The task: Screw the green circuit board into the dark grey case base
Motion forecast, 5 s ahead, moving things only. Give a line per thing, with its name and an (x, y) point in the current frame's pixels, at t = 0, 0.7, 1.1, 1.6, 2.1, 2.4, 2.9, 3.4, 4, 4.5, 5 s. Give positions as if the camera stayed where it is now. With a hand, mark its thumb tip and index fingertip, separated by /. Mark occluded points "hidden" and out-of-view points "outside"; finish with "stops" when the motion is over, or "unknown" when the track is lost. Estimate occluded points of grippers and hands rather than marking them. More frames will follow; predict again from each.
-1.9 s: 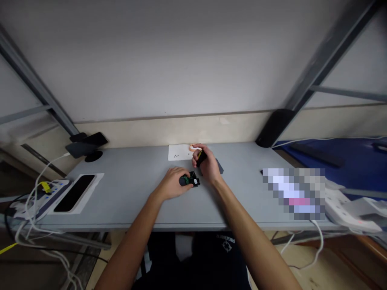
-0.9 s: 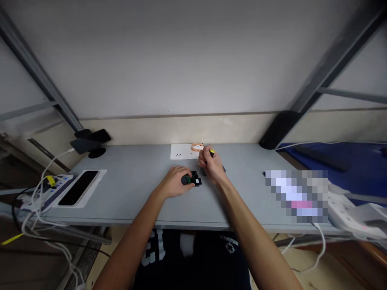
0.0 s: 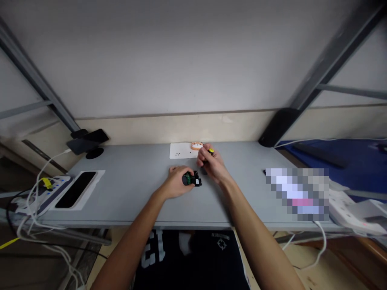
black and yellow screwdriver: (205, 159) (202, 156) (208, 158) (212, 155) (206, 151) (207, 150) (203, 154) (200, 155) (201, 154) (197, 154) (194, 157)
left hand: (192, 185)/(194, 176) (192, 184)/(194, 177) (193, 184)/(195, 179) (195, 183)/(197, 179) (195, 182)/(198, 177) (193, 178)/(195, 175) (181, 165)/(180, 165) (179, 165)/(181, 166) (186, 168)/(186, 164) (178, 167)/(182, 164) (178, 167)/(182, 167)
right hand: (203, 149)/(205, 153) (212, 143)/(200, 147) (207, 145)/(207, 151) (219, 143)/(216, 147) (211, 147)/(208, 146) (214, 146)/(211, 147) (213, 145)/(206, 150) (210, 145)/(204, 150) (208, 140)/(202, 147) (204, 141)/(200, 149) (198, 144)/(196, 151)

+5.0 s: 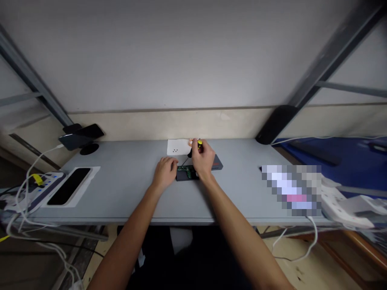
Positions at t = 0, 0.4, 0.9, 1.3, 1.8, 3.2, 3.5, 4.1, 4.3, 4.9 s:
right hand: (195, 140)/(193, 147) (192, 142)/(191, 149) (198, 140)/(194, 146) (203, 138)/(198, 144) (206, 137)/(199, 144) (198, 140)/(194, 145) (196, 141)/(192, 145) (187, 144)/(181, 143) (189, 143)/(186, 145) (192, 142)/(190, 144)

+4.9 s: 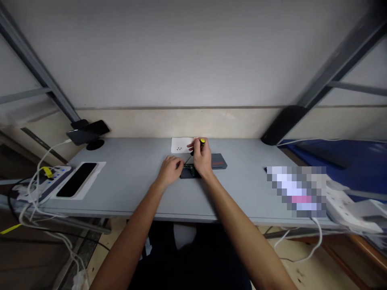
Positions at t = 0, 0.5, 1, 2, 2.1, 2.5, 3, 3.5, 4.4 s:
right hand: (197, 140)/(195, 143) (199, 140)/(197, 143) (197, 140)/(196, 143) (202, 135)/(203, 145) (203, 135)/(204, 146) (197, 138)/(200, 149) (195, 140)/(200, 150) (200, 137)/(203, 149) (188, 135)/(189, 141)

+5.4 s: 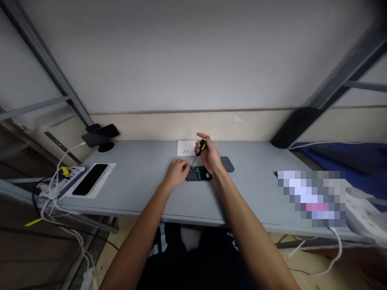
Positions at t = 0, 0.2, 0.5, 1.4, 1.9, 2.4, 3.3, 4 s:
black and yellow screwdriver: (200, 151) (200, 152) (203, 151) (197, 152) (198, 152) (198, 151) (231, 165) (220, 171)
dark grey case cover with red print: (223, 164) (223, 164) (223, 164) (223, 164) (223, 164) (223, 164) (219, 165) (207, 171)
left hand: (187, 166)/(190, 169) (187, 166)/(190, 169) (187, 165)/(190, 168) (187, 165)/(190, 168) (187, 165)/(190, 168) (188, 166)/(190, 169) (193, 184)/(192, 160) (192, 184)/(190, 160)
right hand: (206, 135)/(199, 138) (202, 138)/(204, 142) (210, 136)/(203, 140) (203, 139)/(200, 141) (204, 139)/(202, 143) (203, 138)/(200, 140) (225, 173)/(221, 158) (212, 182)/(207, 169)

